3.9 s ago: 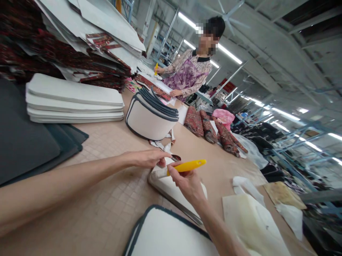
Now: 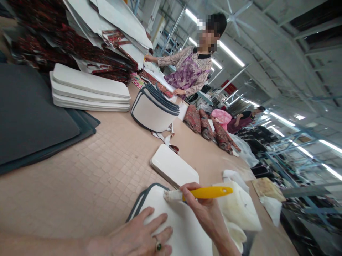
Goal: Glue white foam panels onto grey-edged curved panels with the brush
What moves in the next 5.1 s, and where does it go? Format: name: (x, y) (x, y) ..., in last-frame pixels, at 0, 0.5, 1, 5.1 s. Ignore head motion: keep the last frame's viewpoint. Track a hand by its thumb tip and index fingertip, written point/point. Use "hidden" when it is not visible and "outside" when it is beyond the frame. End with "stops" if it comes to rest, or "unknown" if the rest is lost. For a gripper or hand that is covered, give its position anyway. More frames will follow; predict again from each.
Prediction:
yellow-handled glue brush: (200, 193) (239, 223) (266, 254) hidden
right hand: (183, 188)/(181, 193) (220, 214)/(216, 215) (244, 239)/(239, 241) unknown

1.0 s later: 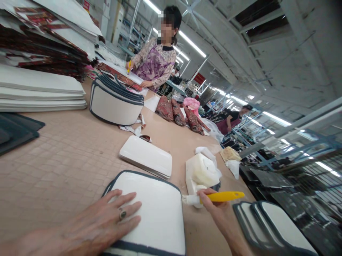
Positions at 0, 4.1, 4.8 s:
yellow-handled glue brush: (215, 197) hidden outside

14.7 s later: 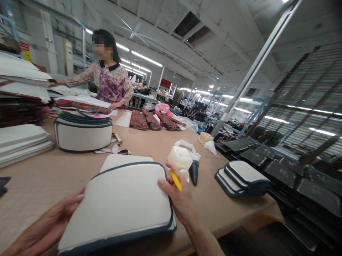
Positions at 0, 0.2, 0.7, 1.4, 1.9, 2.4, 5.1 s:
yellow-handled glue brush: (176, 180) (177, 185) (177, 197) (148, 200) (158, 194) (161, 193) (187, 170)
white foam panel: (123, 203) (129, 201) (140, 208) (140, 215) (140, 215) (140, 215) hidden
grey-edged curved panel: (123, 205) (129, 203) (141, 209) (140, 217) (140, 217) (140, 217) (143, 197)
right hand: (160, 179)/(166, 165) (164, 183)/(171, 171) (165, 191)/(169, 184) (144, 200)/(140, 186) (155, 193)/(150, 183) (158, 191)/(153, 184) (172, 168)/(179, 156)

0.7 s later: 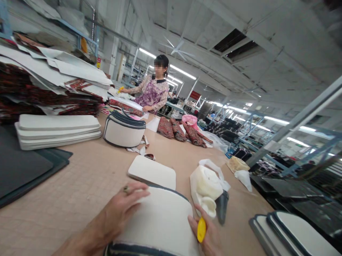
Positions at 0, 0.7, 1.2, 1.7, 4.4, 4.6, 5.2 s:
yellow-handled glue brush: (201, 228) (169, 216) (178, 213) (182, 214) (231, 206) (211, 216) (225, 207)
white foam panel: (158, 220) (155, 228) (155, 228) (155, 228) hidden hidden hidden
grey-edged curved panel: (158, 222) (154, 230) (154, 230) (154, 230) (172, 215) (165, 216) (157, 221)
left hand: (137, 203)/(148, 194) (154, 227)/(170, 208) (153, 230)/(169, 211) (149, 208)/(154, 194) (157, 181)/(155, 176) (149, 192)/(150, 183) (151, 219)/(161, 197)
right hand: (189, 215)/(192, 207) (164, 215)/(162, 196) (175, 211)/(171, 197) (179, 210)/(175, 200) (213, 196)/(217, 181) (199, 203)/(203, 193) unknown

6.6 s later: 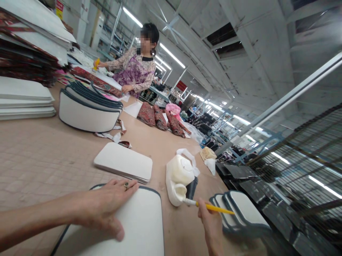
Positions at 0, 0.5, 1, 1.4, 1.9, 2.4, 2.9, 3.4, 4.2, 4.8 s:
yellow-handled glue brush: (209, 207) (201, 213) (183, 162) (133, 138) (132, 141) (161, 153) (127, 147) (143, 157) (167, 173) (128, 179)
left hand: (120, 239)/(136, 184) (126, 188)/(136, 175) (102, 171)/(107, 174) (100, 175)/(111, 168) (100, 174)/(112, 167) (98, 174)/(113, 169) (104, 149)/(115, 145) (102, 151)/(115, 147) outside/(124, 247) (101, 252)/(118, 240)
right hand: (201, 198)/(198, 207) (191, 209)/(189, 206) (172, 160)/(171, 160) (124, 136)/(125, 139) (125, 140)/(125, 142) (155, 152)/(154, 155) (116, 148)/(116, 150) (134, 158)/(135, 161) (154, 172)/(154, 172) (114, 182)/(114, 185)

